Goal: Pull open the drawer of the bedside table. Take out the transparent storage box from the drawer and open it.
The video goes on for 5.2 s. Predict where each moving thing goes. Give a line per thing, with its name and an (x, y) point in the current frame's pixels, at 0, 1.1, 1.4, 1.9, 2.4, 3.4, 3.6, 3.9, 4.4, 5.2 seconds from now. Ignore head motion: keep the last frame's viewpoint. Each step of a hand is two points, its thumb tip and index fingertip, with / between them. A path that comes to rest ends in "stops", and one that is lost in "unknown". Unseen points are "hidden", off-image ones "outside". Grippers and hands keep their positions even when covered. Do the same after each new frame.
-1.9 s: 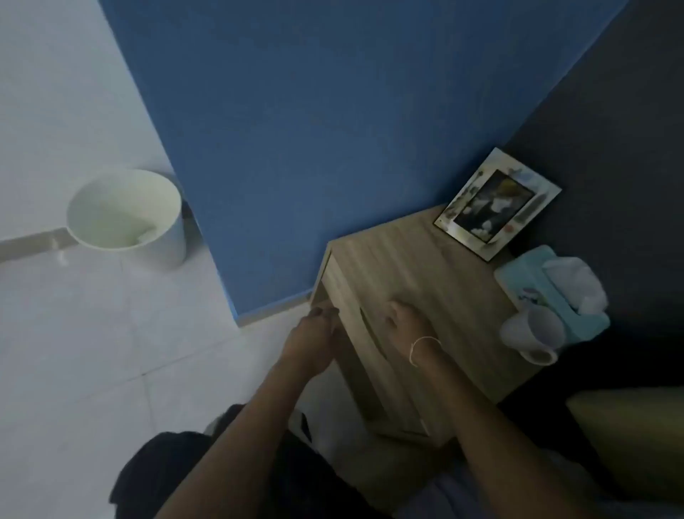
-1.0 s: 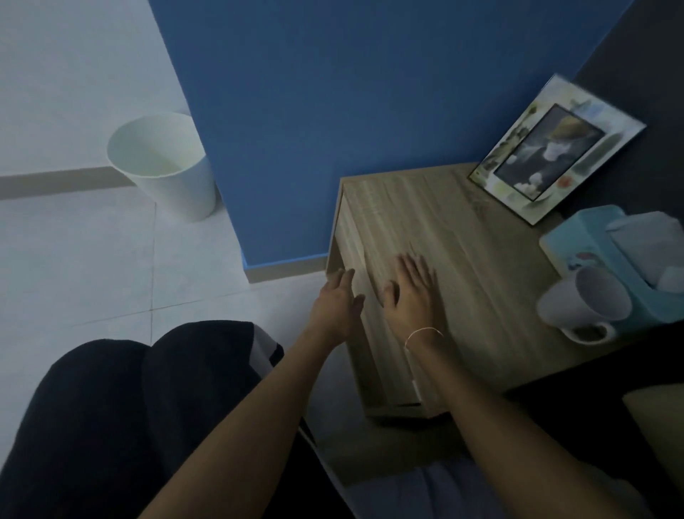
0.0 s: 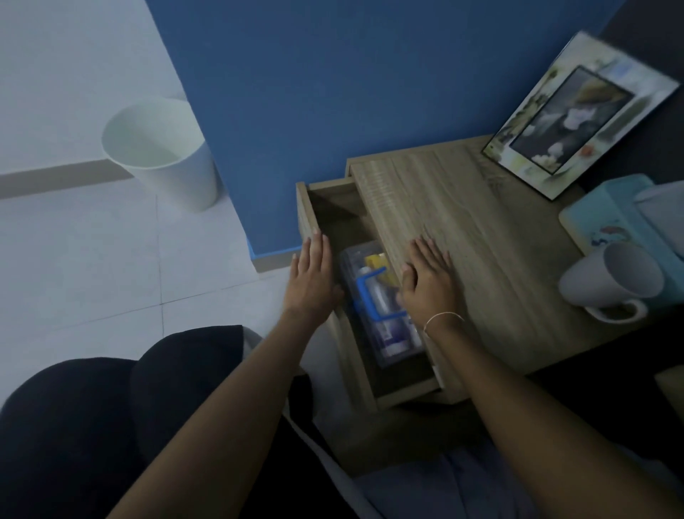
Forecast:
wooden drawer: (361, 294) (339, 300) stops
transparent storage box with blue handle: (379, 303) (379, 303) (379, 303) (331, 303) (325, 259) (456, 240) (453, 228) (456, 197) (458, 175) (449, 173)
left hand: (340, 283)/(322, 234) (290, 279)/(270, 242) (330, 271)/(323, 240) (339, 266)/(322, 253) (334, 200)/(311, 188) (418, 222)/(413, 188) (423, 240)/(425, 202) (432, 204)/(430, 171) (437, 181)/(433, 148) (434, 182)/(427, 142)
right hand: (409, 265)/(414, 239) (410, 269)/(411, 249) (329, 317)/(335, 287) (307, 362)/(348, 296) (298, 332)/(348, 245) (433, 269)/(474, 216) (438, 256)/(476, 223) (451, 216)/(481, 193) (464, 203)/(506, 179) (459, 201)/(498, 172)

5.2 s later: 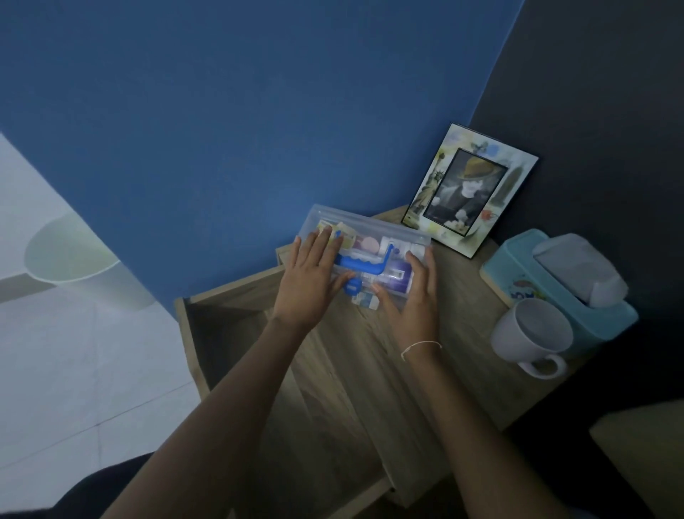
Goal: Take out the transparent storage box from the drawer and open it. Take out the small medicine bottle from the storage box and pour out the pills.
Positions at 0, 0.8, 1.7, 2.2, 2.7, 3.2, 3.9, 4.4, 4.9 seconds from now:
left hand: (350, 270)/(338, 233) (349, 274)/(342, 283) (312, 302)/(307, 257) (322, 308)/(321, 260) (323, 283)/(309, 250) (319, 284)/(297, 254) (365, 253)/(369, 247) (379, 248)/(376, 249) (378, 249)/(373, 243)
right hand: (377, 283)/(407, 251) (387, 294)/(403, 254) (417, 238)/(441, 226) (429, 203)/(470, 166) (425, 260)/(439, 243) (421, 288)/(420, 267) (384, 363)/(388, 346) (371, 365)/(381, 344) (371, 363)/(380, 344)

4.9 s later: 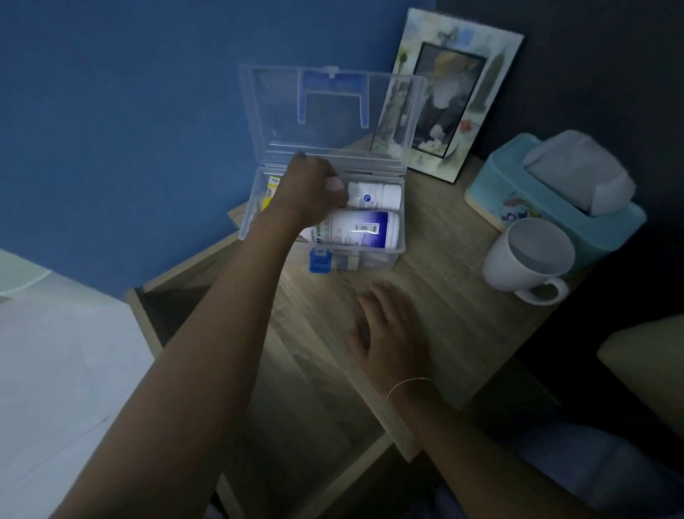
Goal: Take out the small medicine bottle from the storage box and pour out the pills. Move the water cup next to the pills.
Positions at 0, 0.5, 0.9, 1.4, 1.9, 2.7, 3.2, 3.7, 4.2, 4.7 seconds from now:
small clear medicine bottle: hidden (324, 304) (364, 369) (380, 368) (394, 361) (417, 361) (410, 371) stops
pink bottle cap: (335, 185) (328, 296) (367, 364) (385, 360) (397, 349) (357, 342) (373, 350) (380, 357) (375, 350) (375, 350)
left hand: (342, 193)/(335, 186) (339, 316)/(340, 282) (379, 388)/(388, 349) (410, 386)/(396, 316) (403, 379)/(412, 336) (366, 358)/(368, 326) (383, 367)/(372, 340) (377, 380)/(381, 352) (370, 376)/(376, 330) (350, 321)/(347, 287)
right hand: (355, 322)/(362, 299) (363, 326)/(360, 308) (380, 355)/(348, 351) (400, 359)/(367, 349) (416, 358)/(384, 352) (398, 375)/(414, 352) (392, 383)/(410, 360) (394, 387)/(407, 355) (387, 384)/(406, 354) (516, 257)/(551, 237)

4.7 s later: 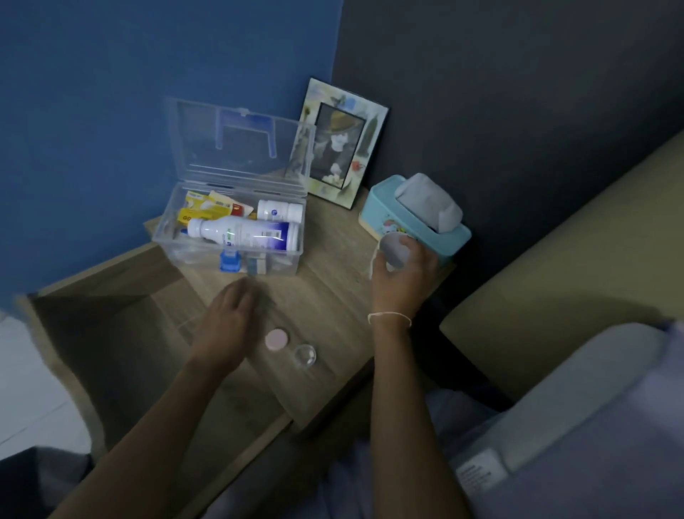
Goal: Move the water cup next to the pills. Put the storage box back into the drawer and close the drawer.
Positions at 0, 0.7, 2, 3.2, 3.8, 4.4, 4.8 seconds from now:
white mug: (393, 257) (390, 265) (318, 307) (304, 312) stops
left hand: (255, 314)/(254, 286) (255, 309)/(252, 286) (254, 307)/(251, 282) (174, 219)/(154, 194) (168, 227)/(157, 217) (143, 209)/(149, 207) (163, 213)/(162, 214)
right hand: (377, 253)/(400, 239) (384, 270)/(381, 273) (352, 298)/(338, 310) (285, 157)/(294, 123) (293, 183)/(282, 161) (287, 246)/(270, 216) (279, 251)/(269, 223)

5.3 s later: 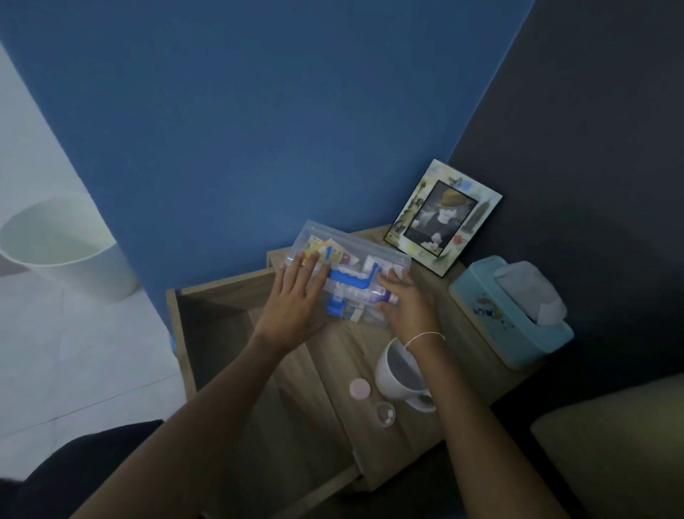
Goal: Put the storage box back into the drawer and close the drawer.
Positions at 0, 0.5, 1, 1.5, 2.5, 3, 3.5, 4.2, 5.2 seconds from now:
transparent storage box with blue handle: (347, 275) (345, 276) (347, 275) (347, 273) (324, 255) (245, 336) (258, 361) (259, 368) (245, 380)
left hand: (324, 317)/(322, 264) (326, 303)/(320, 265) (335, 296)/(323, 265) (338, 296)/(322, 265) (292, 229)/(261, 208) (214, 286)/(199, 268) (233, 323)/(230, 303) (251, 339)/(242, 304) (239, 365)/(237, 332)
right hand: (377, 304)/(377, 276) (376, 300)/(380, 273) (378, 300)/(379, 274) (371, 298)/(374, 277) (350, 258)/(394, 240) (255, 374)/(308, 328) (235, 419)/(284, 371) (247, 432)/(282, 382) (257, 408)/(272, 375)

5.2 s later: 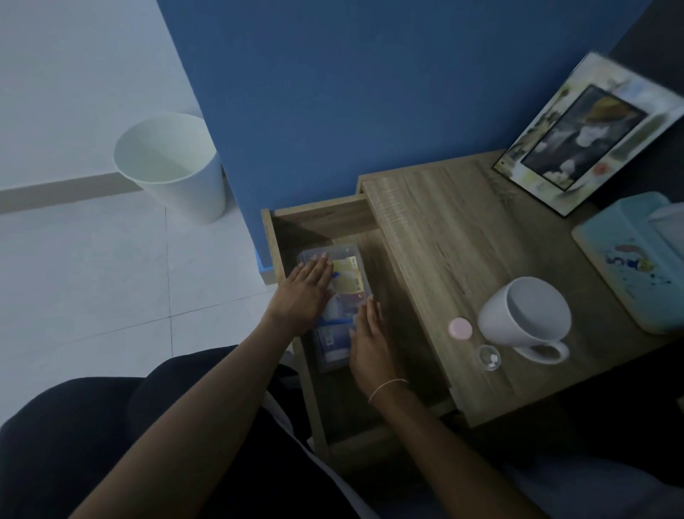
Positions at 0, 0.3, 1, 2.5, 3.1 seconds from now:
wooden drawer: (351, 321) (351, 321) (358, 321) (387, 299) (387, 299)
left hand: (333, 289)/(330, 258) (319, 270)/(309, 233) (303, 255)/(290, 231) (370, 263)/(386, 215) (354, 196)/(349, 172)
right hand: (349, 332)/(362, 304) (372, 248)/(381, 223) (408, 238)/(414, 213) (408, 241)/(413, 216) (397, 203)/(414, 195)

